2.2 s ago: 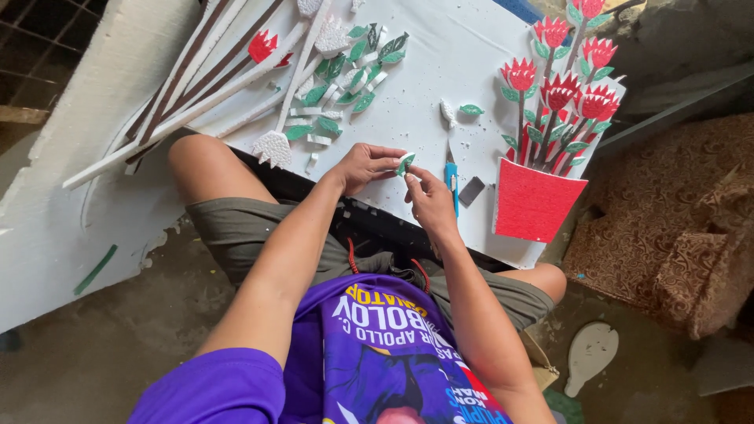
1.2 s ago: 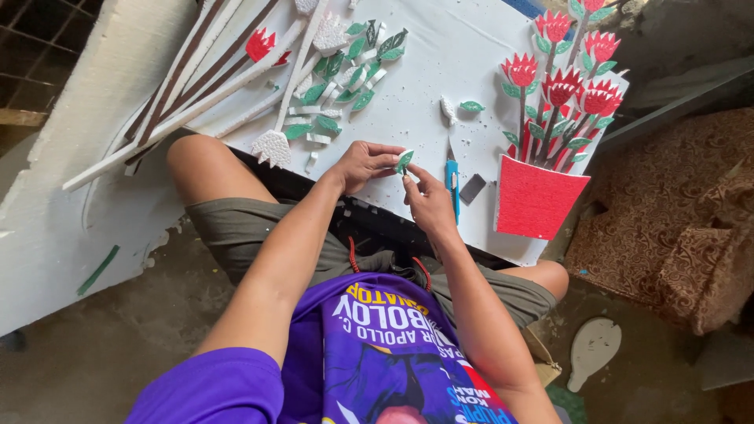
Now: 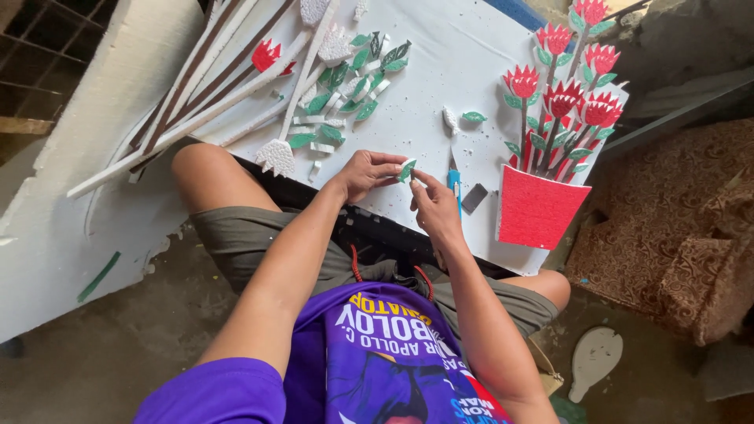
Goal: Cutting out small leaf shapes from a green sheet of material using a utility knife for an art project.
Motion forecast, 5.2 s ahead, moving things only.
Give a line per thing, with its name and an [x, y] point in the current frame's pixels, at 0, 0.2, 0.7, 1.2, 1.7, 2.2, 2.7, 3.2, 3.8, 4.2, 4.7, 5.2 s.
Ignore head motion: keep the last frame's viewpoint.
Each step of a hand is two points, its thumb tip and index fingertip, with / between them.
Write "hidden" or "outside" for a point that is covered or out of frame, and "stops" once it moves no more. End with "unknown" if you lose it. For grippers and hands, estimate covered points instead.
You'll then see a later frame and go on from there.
thin brown stick-like tool: [412, 178] hidden hidden hidden hidden [411, 181] [422, 211] [424, 217] [425, 234] [426, 239] stops
right hand: [415, 183]/[413, 172] [413, 181]/[412, 170] [411, 180]/[410, 170] [406, 186]/[406, 174] [409, 180]/[409, 171] [413, 187]/[412, 175] [419, 189]/[413, 179] [422, 187]/[417, 180] [419, 185]/[414, 183] stops

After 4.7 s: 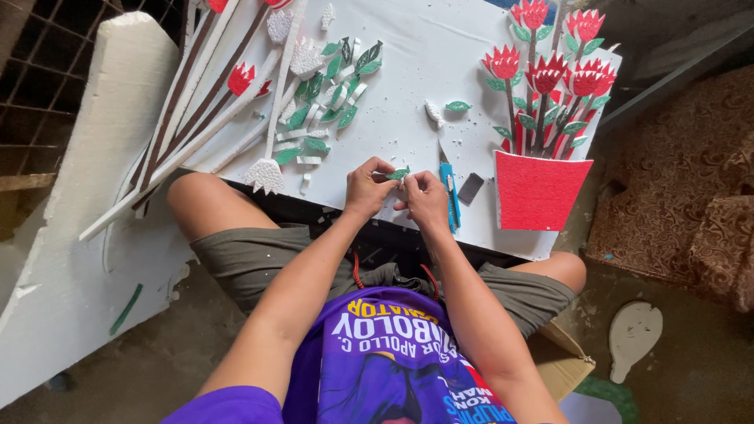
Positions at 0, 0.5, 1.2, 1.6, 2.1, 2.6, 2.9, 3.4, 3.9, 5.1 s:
green foam leaf: [398, 174] [399, 173] [399, 174] [397, 171] [399, 144] [445, 81] stops
thin brown stick-like tool: [426, 241] [426, 241] [425, 235] [423, 224] [427, 224] [429, 222] [428, 221] [429, 221] [429, 223] [433, 205]
green foam leaf: hidden hidden hidden hidden hidden hidden hidden [389, 156] [353, 155] [407, 175]
left hand: [399, 184]/[394, 172] [400, 182]/[393, 173] [398, 182]/[394, 170] [397, 182]/[395, 162] [399, 147]/[396, 135] [408, 88]/[406, 64] [345, 104]/[332, 92] [389, 167]/[389, 150] [359, 159]/[356, 148] [403, 175]/[406, 165]
right hand: [407, 178]/[403, 185] [404, 180]/[401, 187] [403, 184]/[399, 190] [417, 180]/[415, 185] [416, 179]/[414, 184] [416, 178]/[414, 184] [416, 178]/[414, 184] [416, 178]/[414, 183] [427, 175]/[422, 180] [418, 173]/[413, 178]

